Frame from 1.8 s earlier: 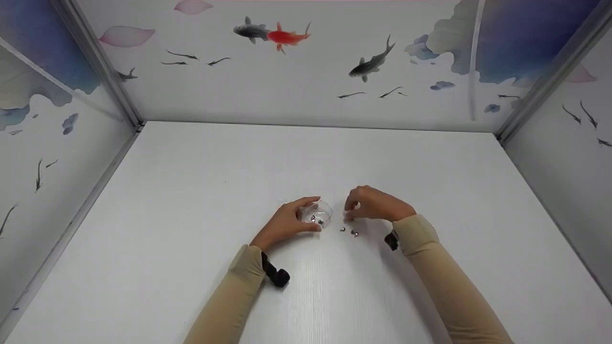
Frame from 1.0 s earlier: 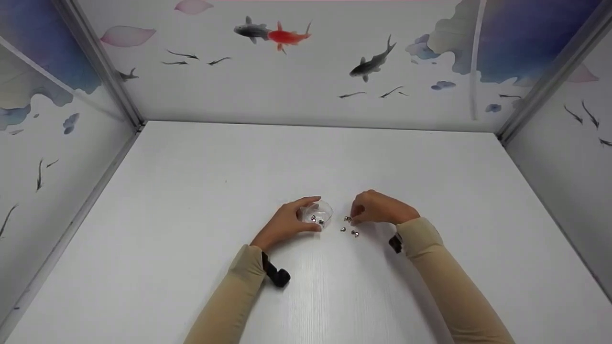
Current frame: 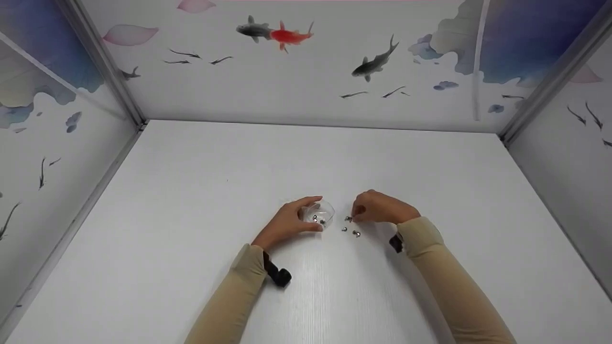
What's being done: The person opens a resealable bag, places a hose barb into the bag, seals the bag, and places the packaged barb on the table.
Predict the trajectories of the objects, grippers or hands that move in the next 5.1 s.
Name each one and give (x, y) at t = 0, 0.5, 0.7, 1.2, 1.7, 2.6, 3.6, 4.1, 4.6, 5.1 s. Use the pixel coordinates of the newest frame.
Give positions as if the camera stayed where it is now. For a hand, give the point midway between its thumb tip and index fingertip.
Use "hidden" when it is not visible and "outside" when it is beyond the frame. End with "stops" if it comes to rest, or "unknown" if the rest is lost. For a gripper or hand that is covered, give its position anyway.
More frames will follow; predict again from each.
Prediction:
small metal hose barb: (355, 217) (352, 211) (351, 209) (344, 208) (335, 207) (328, 208) (319, 218) hidden hidden hidden
right hand: (357, 221) (357, 216) (355, 215) (348, 211) (340, 210) (333, 210) (345, 213) (348, 218) stops

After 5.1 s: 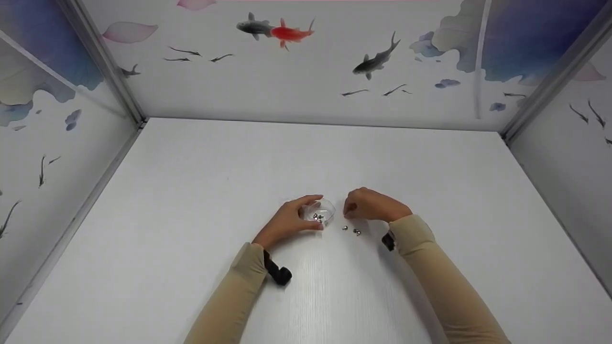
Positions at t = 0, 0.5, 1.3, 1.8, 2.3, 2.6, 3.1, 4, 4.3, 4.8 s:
small metal hose barb: (347, 216) (345, 213) (336, 204) (330, 203) hidden hidden hidden hidden hidden hidden
right hand: (350, 218) (348, 214) (341, 207) (335, 207) (336, 207) (342, 209) (352, 213) (357, 219) (357, 219) (352, 215)

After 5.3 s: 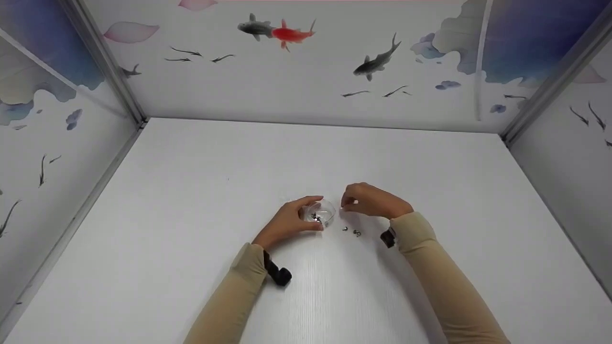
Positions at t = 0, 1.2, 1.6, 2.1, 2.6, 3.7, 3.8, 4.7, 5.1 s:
small metal hose barb: (345, 228) (345, 228) (345, 228) (345, 228) (345, 227) (344, 220) (343, 218) (334, 210) (330, 208)
right hand: (348, 211) (337, 211) (342, 216) (348, 226) (348, 228) (347, 220) (347, 219) (338, 212) (335, 210)

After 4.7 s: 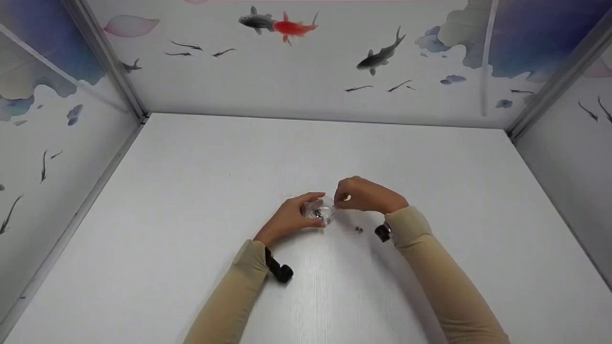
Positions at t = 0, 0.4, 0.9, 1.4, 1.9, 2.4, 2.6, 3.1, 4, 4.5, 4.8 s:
small metal hose barb: (336, 206) (332, 204) (323, 216) hidden hidden hidden hidden hidden hidden hidden hidden
small metal hose barb: (358, 227) (358, 227) (358, 227) (358, 227) (358, 227) (358, 228) (358, 228) (357, 227) (344, 212) (333, 206) (327, 206)
right hand: (340, 209) (337, 207) (337, 205) (346, 211) (357, 222) (360, 229) (360, 228) (360, 227) (349, 214) (338, 208) (333, 207)

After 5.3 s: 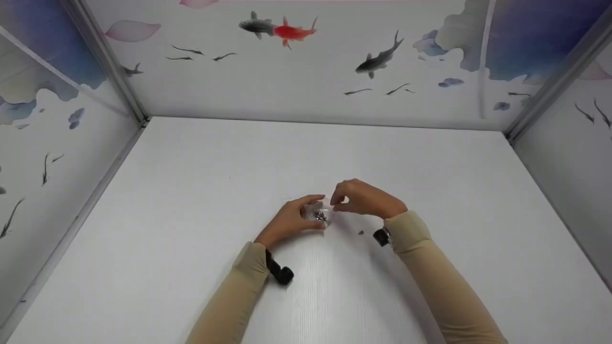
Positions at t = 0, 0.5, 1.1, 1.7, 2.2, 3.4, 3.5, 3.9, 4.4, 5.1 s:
small metal hose barb: (361, 232) (361, 232) (361, 232) (362, 233) (355, 227) (337, 211) (335, 210) (330, 206) hidden hidden
right hand: (337, 210) (351, 220) (365, 234) (365, 234) (358, 228) (342, 213) (340, 212) (335, 209) stops

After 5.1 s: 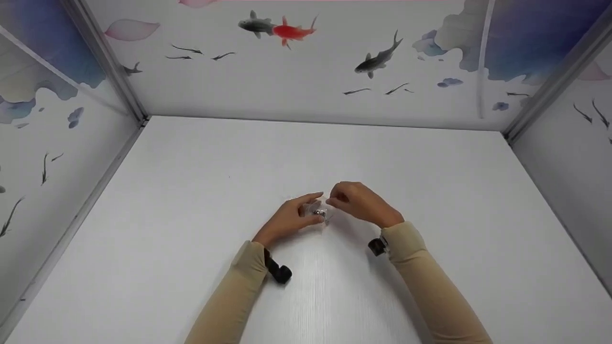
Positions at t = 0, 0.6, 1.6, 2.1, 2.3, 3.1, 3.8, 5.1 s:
clear resealable plastic bag: (317, 211) (316, 214) (314, 218) (324, 209) (329, 203) (337, 198) stops
left hand: (328, 206) (321, 193) (322, 201) (320, 194) (320, 189) (327, 182) (325, 183) (331, 183)
right hand: (333, 204) (333, 226) (334, 226) (347, 201) (352, 193) (362, 179) (361, 185) (358, 187)

